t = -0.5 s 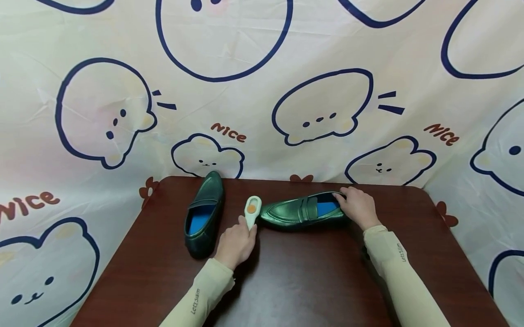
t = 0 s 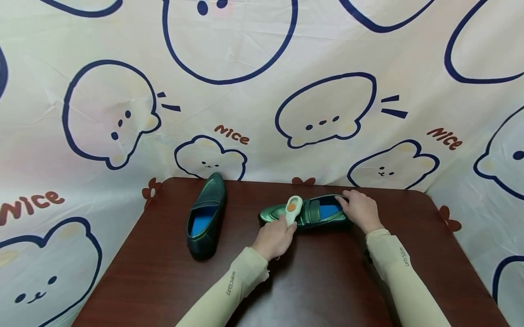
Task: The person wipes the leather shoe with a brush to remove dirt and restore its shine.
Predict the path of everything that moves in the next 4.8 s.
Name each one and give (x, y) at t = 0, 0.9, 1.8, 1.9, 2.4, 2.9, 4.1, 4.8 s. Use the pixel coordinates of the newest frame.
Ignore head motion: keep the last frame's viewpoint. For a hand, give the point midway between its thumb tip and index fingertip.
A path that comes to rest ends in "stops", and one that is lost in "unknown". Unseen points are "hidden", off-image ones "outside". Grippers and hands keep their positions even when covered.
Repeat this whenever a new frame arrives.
pale green shoe brush: (292, 210) (251, 210) (286, 195) (288, 196) (297, 203) (284, 203) (293, 203) (270, 206)
shiny green leather loafer: (308, 213) (308, 214) (306, 199) (306, 199) (306, 205) stops
left hand: (283, 222) (247, 226) (278, 210) (281, 210) (288, 215) (276, 217) (284, 216) (262, 221)

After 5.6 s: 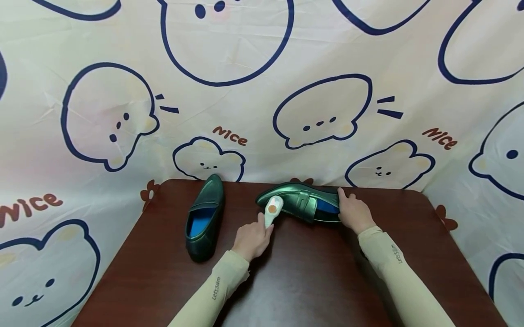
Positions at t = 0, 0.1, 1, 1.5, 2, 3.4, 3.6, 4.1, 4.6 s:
pale green shoe brush: (272, 211) (268, 213) (281, 213) (290, 211) (305, 209) (314, 213) (299, 211) (314, 210) (330, 208)
left hand: (262, 225) (258, 227) (271, 229) (282, 227) (297, 228) (304, 231) (291, 229) (305, 230) (318, 227)
right hand: (334, 201) (334, 201) (342, 210) (342, 204) (338, 197) (335, 199) stops

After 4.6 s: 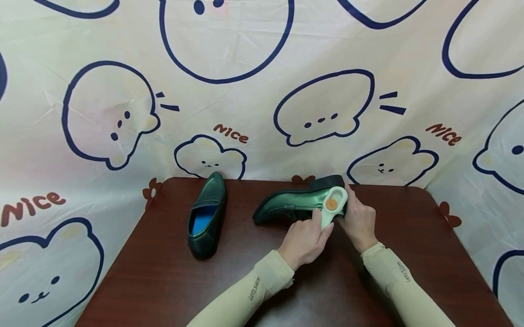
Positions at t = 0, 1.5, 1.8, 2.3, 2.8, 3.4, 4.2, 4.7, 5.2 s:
pale green shoe brush: (332, 205) (325, 198) (302, 200) (310, 198) (318, 209) (286, 204) (309, 202) (285, 201) (315, 196)
left hand: (320, 225) (318, 218) (297, 220) (303, 219) (307, 227) (282, 222) (302, 222) (282, 220) (306, 215)

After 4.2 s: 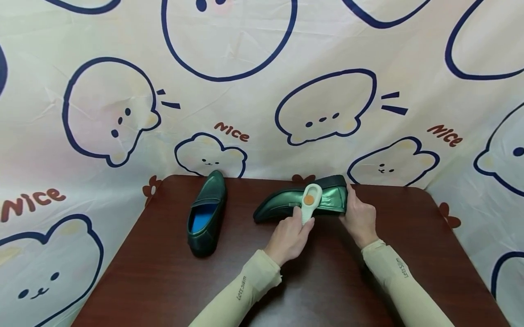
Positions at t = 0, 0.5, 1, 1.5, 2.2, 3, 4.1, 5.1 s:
pale green shoe brush: (309, 202) (286, 200) (315, 196) (298, 197) (300, 208) (283, 208) (296, 203) (296, 198)
left hand: (302, 221) (282, 219) (306, 215) (292, 215) (291, 226) (276, 223) (288, 219) (287, 215)

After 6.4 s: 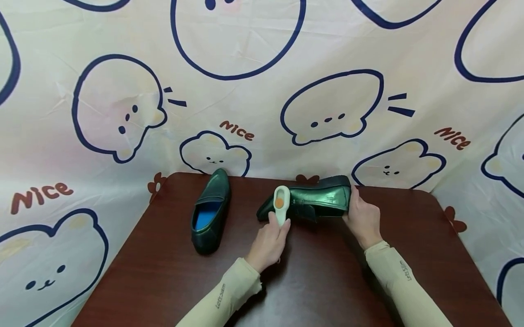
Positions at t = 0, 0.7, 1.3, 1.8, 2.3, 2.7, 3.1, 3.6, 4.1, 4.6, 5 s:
pale green shoe brush: (281, 204) (274, 204) (285, 200) (280, 197) (268, 200) (284, 205) (270, 210) (268, 207) (262, 209) (258, 210) (277, 202)
left hand: (279, 222) (273, 220) (279, 216) (275, 214) (265, 216) (278, 221) (266, 227) (267, 225) (259, 223) (256, 227) (273, 220)

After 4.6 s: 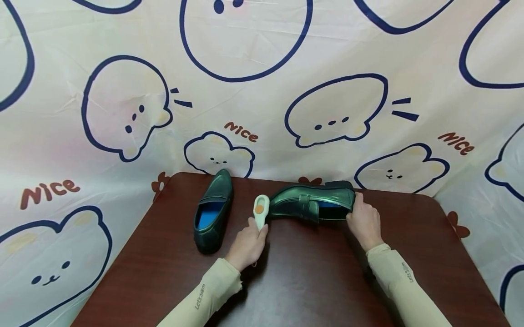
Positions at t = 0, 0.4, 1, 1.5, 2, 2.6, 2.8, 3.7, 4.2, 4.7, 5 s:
pale green shoe brush: (260, 211) (280, 203) (259, 215) (282, 203) (265, 206) (260, 212) (264, 210) (246, 207) (251, 209) (216, 191) (184, 188)
shiny green leather loafer: (311, 203) (311, 202) (311, 202) (311, 202) (311, 202) (312, 203) (313, 203) (316, 203) (319, 209) (314, 213) (303, 213)
left hand: (258, 227) (275, 221) (255, 228) (276, 219) (263, 222) (256, 229) (260, 228) (241, 224) (243, 227) (212, 204) (180, 199)
right hand: (351, 203) (351, 204) (350, 203) (351, 203) (351, 204) (352, 204) (352, 204) (357, 218) (345, 210) (328, 214) (312, 216)

